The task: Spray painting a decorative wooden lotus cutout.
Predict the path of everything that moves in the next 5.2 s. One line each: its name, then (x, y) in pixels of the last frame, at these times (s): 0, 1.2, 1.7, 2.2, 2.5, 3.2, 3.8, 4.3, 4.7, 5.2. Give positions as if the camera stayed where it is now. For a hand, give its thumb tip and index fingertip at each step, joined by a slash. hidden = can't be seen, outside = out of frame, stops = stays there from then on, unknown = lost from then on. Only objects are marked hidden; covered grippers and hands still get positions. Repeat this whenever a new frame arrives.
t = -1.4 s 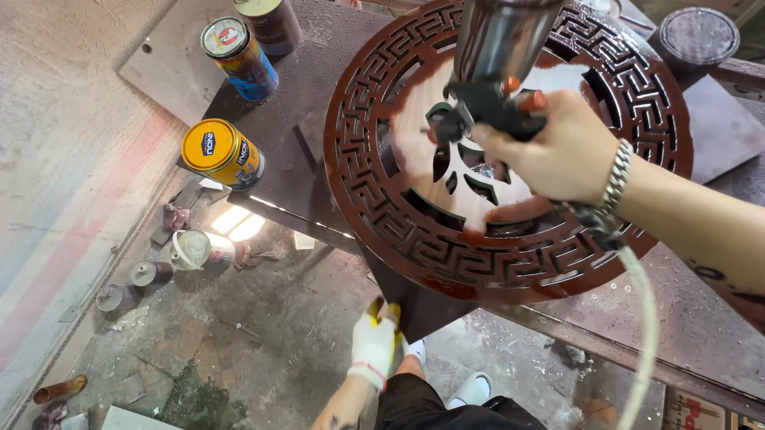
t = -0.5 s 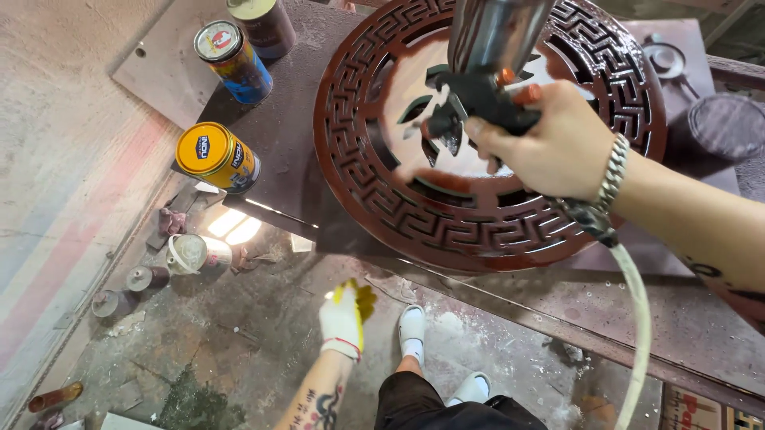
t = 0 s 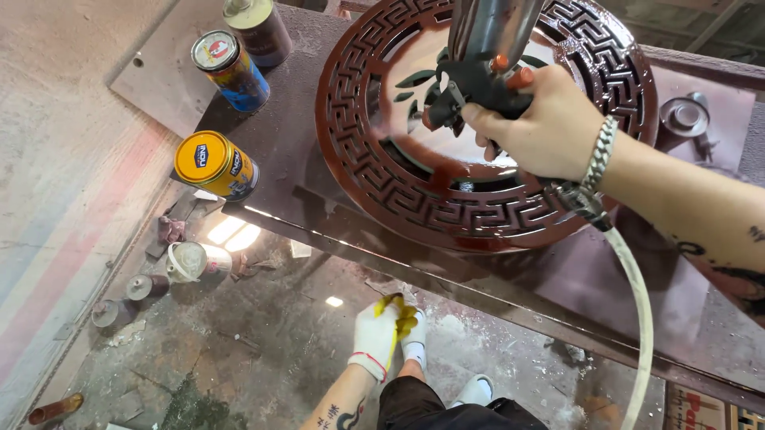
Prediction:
paint spray gun with metal cup: (480, 78) (498, 43) (508, 43) (515, 43) (536, 61) (661, 183) (658, 113) (610, 93) (591, 119) (547, 109)
round wooden lotus cutout: (482, 102) (510, 82) (525, 90) (529, 86) (523, 83) (470, 77) (486, 77) (470, 88) (442, 76) (442, 73)
square paint-covered turntable board: (556, 197) (546, 248) (533, 260) (489, 264) (471, 262) (453, 250) (460, 251) (460, 260) (483, 256) (467, 201)
left hand: (398, 304)/(404, 293) (474, 348)/(477, 353) (379, 320)/(383, 322) (322, 304)/(321, 295) (308, 292)/(308, 279) (307, 313)/(307, 305) (318, 317)/(318, 310) (339, 352)/(334, 344) (351, 328)/(380, 347) (320, 186)/(308, 153)
right hand: (478, 114)/(480, 127) (484, 71)/(482, 71) (491, 72)/(494, 79) (501, 81)/(501, 81) (521, 105)/(523, 109) (603, 212)/(599, 229) (597, 139)/(584, 175) (558, 117)/(549, 148) (546, 140)/(546, 148) (499, 140)/(492, 162)

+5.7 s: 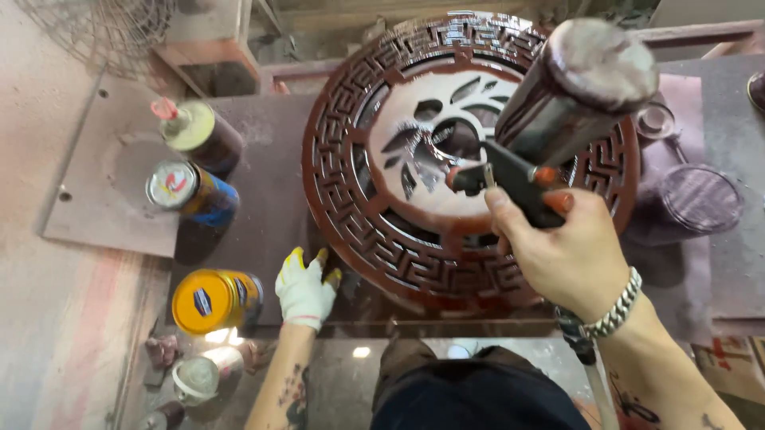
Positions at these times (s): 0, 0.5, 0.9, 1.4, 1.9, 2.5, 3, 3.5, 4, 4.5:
paint spray gun with metal cup: (528, 165) (540, 142) (562, 114) (592, 84) (615, 83) (591, 116) (567, 124) (504, 175) (520, 186) (519, 181)
round wooden lotus cutout: (466, 149) (442, 139) stops
square paint-covered turntable board: (508, 215) (490, 203) stops
left hand: (337, 275)/(323, 251) (333, 277)/(316, 250) (334, 285)/(315, 262) (334, 286)/(314, 267) (334, 285)/(315, 262) (334, 285)/(315, 263) (333, 286)/(314, 264) stops
right hand: (497, 202)/(504, 224) (506, 167)/(508, 181) (526, 138)/(530, 145) (552, 112)/(552, 126) (575, 113)/(568, 126) (553, 143)/(553, 157) (525, 157)/(524, 177) (480, 212)/(485, 239) (497, 224)/(505, 251) (498, 227)/(508, 244)

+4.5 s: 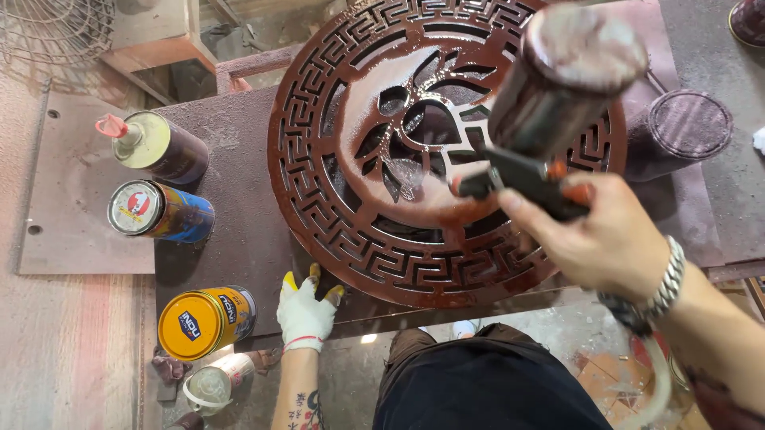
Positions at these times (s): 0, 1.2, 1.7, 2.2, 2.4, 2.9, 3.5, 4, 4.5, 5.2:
paint spray gun with metal cup: (528, 165) (580, 66) (683, 50) (639, 35) (615, 36) (637, 35) (633, 33) (666, 29) (663, 36) (644, 8)
round wooden lotus cutout: (442, 134) (456, 129) (462, 101) (481, 86) (491, 87) (498, 91) (500, 90) (520, 88) (543, 91) (525, 91)
square paint-covered turntable board: (500, 189) (518, 240) (536, 246) (556, 240) (554, 245) (546, 250) (522, 257) (496, 261) (463, 254) (428, 227)
left hand: (338, 292)/(314, 274) (425, 347)/(425, 343) (517, 338)/(518, 345) (504, 337)/(507, 340) (501, 338)/(502, 351) (457, 337)/(459, 346) (405, 363)/(410, 360) (323, 349)/(310, 344) (455, 394)/(460, 401) (359, 371)/(354, 362)
right hand: (511, 216)/(523, 232) (557, 106)/(562, 96) (665, 77)/(671, 77) (604, 80)/(607, 92) (589, 80)/(593, 94) (619, 72)/(619, 83) (609, 71)/(606, 75) (639, 60)/(645, 56) (629, 69)/(631, 83) (621, 49)/(630, 53)

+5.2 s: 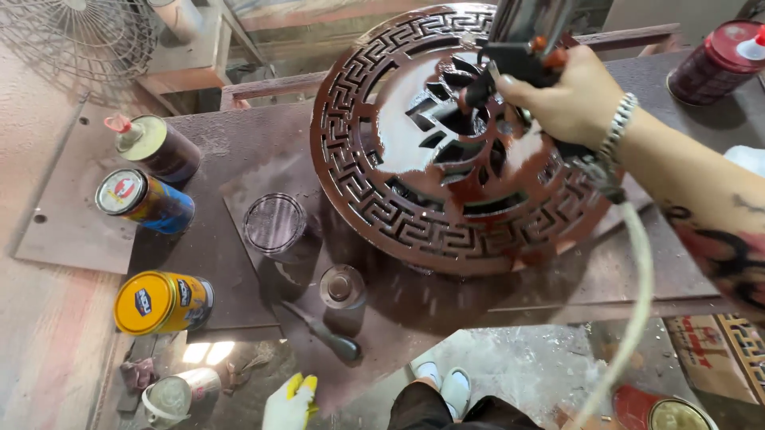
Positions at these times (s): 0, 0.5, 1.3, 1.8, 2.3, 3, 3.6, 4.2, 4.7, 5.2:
paint spray gun with metal cup: (524, 57) (530, 40) (524, 55) (520, 60) (521, 82) (630, 180) (651, 176) (671, 131) (646, 93) (633, 83)
round wooden lotus cutout: (466, 125) (463, 141) (470, 143) (468, 122) stops
square paint-covered turntable board: (388, 245) (393, 240) (399, 224) (406, 216) (406, 216) (406, 216) (412, 201) (411, 198) (404, 198) (404, 198)
left hand: (310, 385)/(308, 376) (259, 376)/(262, 385) (355, 375)/(360, 372) (426, 373)/(432, 371) (407, 381)/(411, 378) (348, 360)/(353, 354) (275, 277)/(255, 267) (273, 276)/(255, 270) (273, 295)/(252, 289) (273, 303)/(252, 296)
right hand: (508, 86)/(522, 91) (525, 69)/(532, 74) (523, 86)/(522, 82) (517, 101)/(524, 108) (514, 123)/(521, 132) (599, 215)/(600, 231) (621, 202)/(625, 220) (632, 156)/(628, 180) (608, 124)/(604, 146) (598, 114)/(598, 138)

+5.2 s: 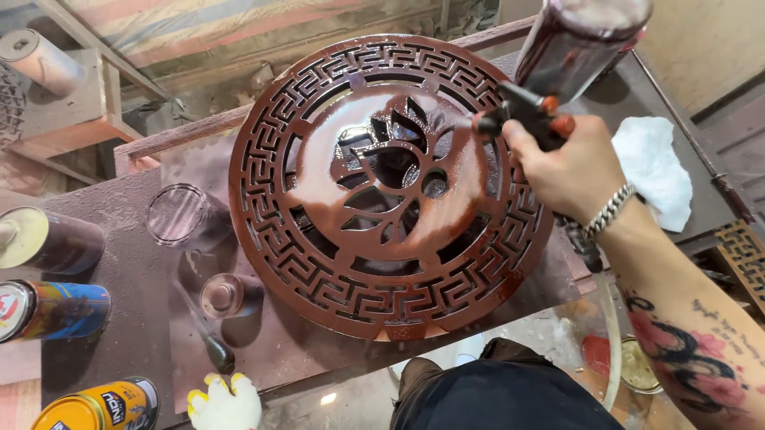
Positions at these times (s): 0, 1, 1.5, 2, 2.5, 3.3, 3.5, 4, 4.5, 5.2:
paint spray gun with metal cup: (535, 102) (474, 90) (505, 126) (535, 176) (509, 199) (473, 208) (491, 205) (502, 221) (523, 231) (519, 215)
left hand: (236, 378)/(210, 378) (265, 402)/(253, 395) (271, 395)/(239, 398) (269, 396)/(238, 400) (270, 399)/(238, 402) (273, 402)/(244, 406) (273, 402)/(244, 406) (275, 405)/(246, 409) (276, 410)/(245, 414) (273, 420)/(243, 425)
right hand: (512, 135)/(517, 156) (456, 130)/(462, 150) (488, 160)/(485, 166) (516, 206)/(517, 230) (490, 235)/(496, 255) (453, 246)/(460, 264) (473, 238)/(484, 263) (488, 274)/(476, 268) (507, 270)/(503, 279) (513, 256)/(531, 284)

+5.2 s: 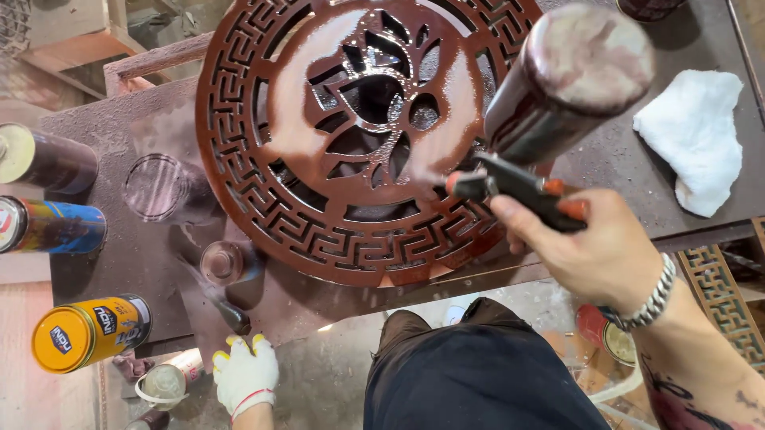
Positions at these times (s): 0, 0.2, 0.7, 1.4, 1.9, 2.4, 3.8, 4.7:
paint spray gun with metal cup: (524, 170) (532, 150) (473, 170) (424, 167) (472, 152) (471, 160) (525, 165) (490, 230)
round wooden lotus cutout: (373, 105) (373, 105) (370, 105) (345, 106) (345, 106) (345, 106) (334, 96) (306, 85)
square paint-covered turntable board: (329, 209) (329, 217) (337, 222) (325, 226) (325, 226) (325, 226) (321, 245) (331, 266)
left hand: (259, 339)/(233, 339) (261, 348)/(236, 350) (291, 371)/(251, 366) (298, 373)/(261, 368) (298, 373)/(262, 370) (297, 373)/(260, 369) (314, 405)/(304, 390) (239, 348)/(218, 327)
right hand: (507, 213)/(521, 246) (508, 191)/(519, 230) (454, 212)/(464, 238) (412, 206)/(431, 234) (455, 198)/(464, 220) (456, 198)/(472, 227) (506, 203)/(502, 214) (455, 262)/(464, 269)

